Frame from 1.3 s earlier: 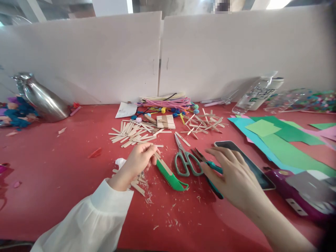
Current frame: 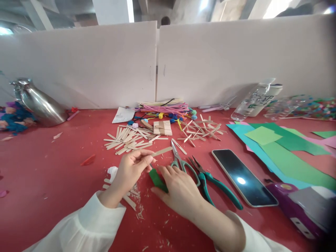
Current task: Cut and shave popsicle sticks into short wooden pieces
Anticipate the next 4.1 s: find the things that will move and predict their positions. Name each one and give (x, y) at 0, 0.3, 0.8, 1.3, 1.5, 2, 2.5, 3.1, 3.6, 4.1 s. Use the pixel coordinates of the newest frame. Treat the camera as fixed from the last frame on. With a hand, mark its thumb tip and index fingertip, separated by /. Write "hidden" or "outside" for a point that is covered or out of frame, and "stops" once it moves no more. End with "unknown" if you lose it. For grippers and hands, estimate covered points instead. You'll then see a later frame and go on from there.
green utility knife: (159, 181) (164, 164) (172, 156) (185, 153) (183, 153) (166, 170) (166, 172) stops
wooden popsicle stick: (160, 152) (155, 147) (157, 149) (166, 168) (161, 155) (144, 142) (145, 142) stops
left hand: (152, 156)/(154, 155) (150, 152)/(152, 157) (149, 153)/(148, 153) (168, 175)/(168, 178) (162, 166)/(162, 169) (148, 152)/(148, 154) (148, 153)/(147, 158) stops
right hand: (157, 186)/(158, 174) (166, 168)/(160, 165) (167, 160)/(170, 161) (173, 155)/(176, 158) (175, 158)/(176, 154) (167, 178)/(159, 153) (167, 180)/(158, 155) (169, 179)/(158, 155) stops

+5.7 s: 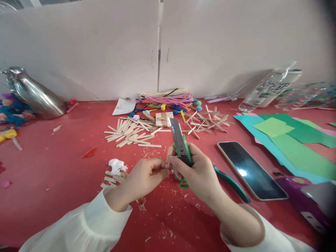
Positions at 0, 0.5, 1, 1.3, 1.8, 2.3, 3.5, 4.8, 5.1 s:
green utility knife: (182, 149) (171, 158) (170, 173) (169, 174) (164, 172) (169, 174) (164, 172) (174, 162) (175, 157)
wooden popsicle stick: (169, 158) (148, 159) (146, 154) (146, 155) (147, 155) (147, 156) (146, 156) (147, 155) (156, 161)
left hand: (171, 170)/(173, 177) (152, 147)/(154, 157) (147, 144)/(146, 152) (147, 145)/(146, 152) (149, 146)/(148, 153) (149, 146)/(150, 154) (148, 145)/(149, 154) (148, 147)/(147, 154) (152, 147)/(150, 153)
right hand: (170, 155)/(174, 155) (169, 164)/(166, 151) (174, 176)/(160, 160) (173, 176)/(160, 163) (173, 178)/(162, 162) (172, 178)/(160, 163) (172, 177)/(161, 162) (172, 169)/(168, 157) (166, 163)/(173, 164)

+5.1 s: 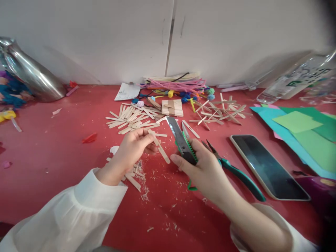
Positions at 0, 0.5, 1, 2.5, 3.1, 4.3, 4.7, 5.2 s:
green utility knife: (184, 147) (196, 140) (192, 140) (198, 135) (189, 140) (177, 159) (177, 161) (167, 147)
wooden popsicle stick: (161, 150) (169, 149) (167, 162) (175, 148) (167, 139) (158, 133) stops
left hand: (157, 135)/(155, 141) (164, 148)/(159, 151) (173, 157)/(166, 168) (171, 155)/(169, 159) (161, 146)/(157, 156) (154, 139)/(151, 145) stops
right hand: (173, 153)/(181, 154) (182, 142)/(189, 144) (178, 146)/(184, 146) (186, 141)/(193, 142) (185, 146)/(183, 138) (184, 165)/(169, 145) (183, 166)/(170, 146) (185, 166)/(167, 149)

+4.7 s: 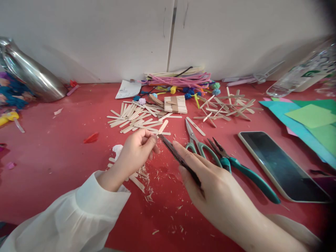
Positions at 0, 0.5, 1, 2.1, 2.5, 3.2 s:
green utility knife: (182, 162) (171, 147) (184, 159) (182, 159) (181, 159) (178, 160)

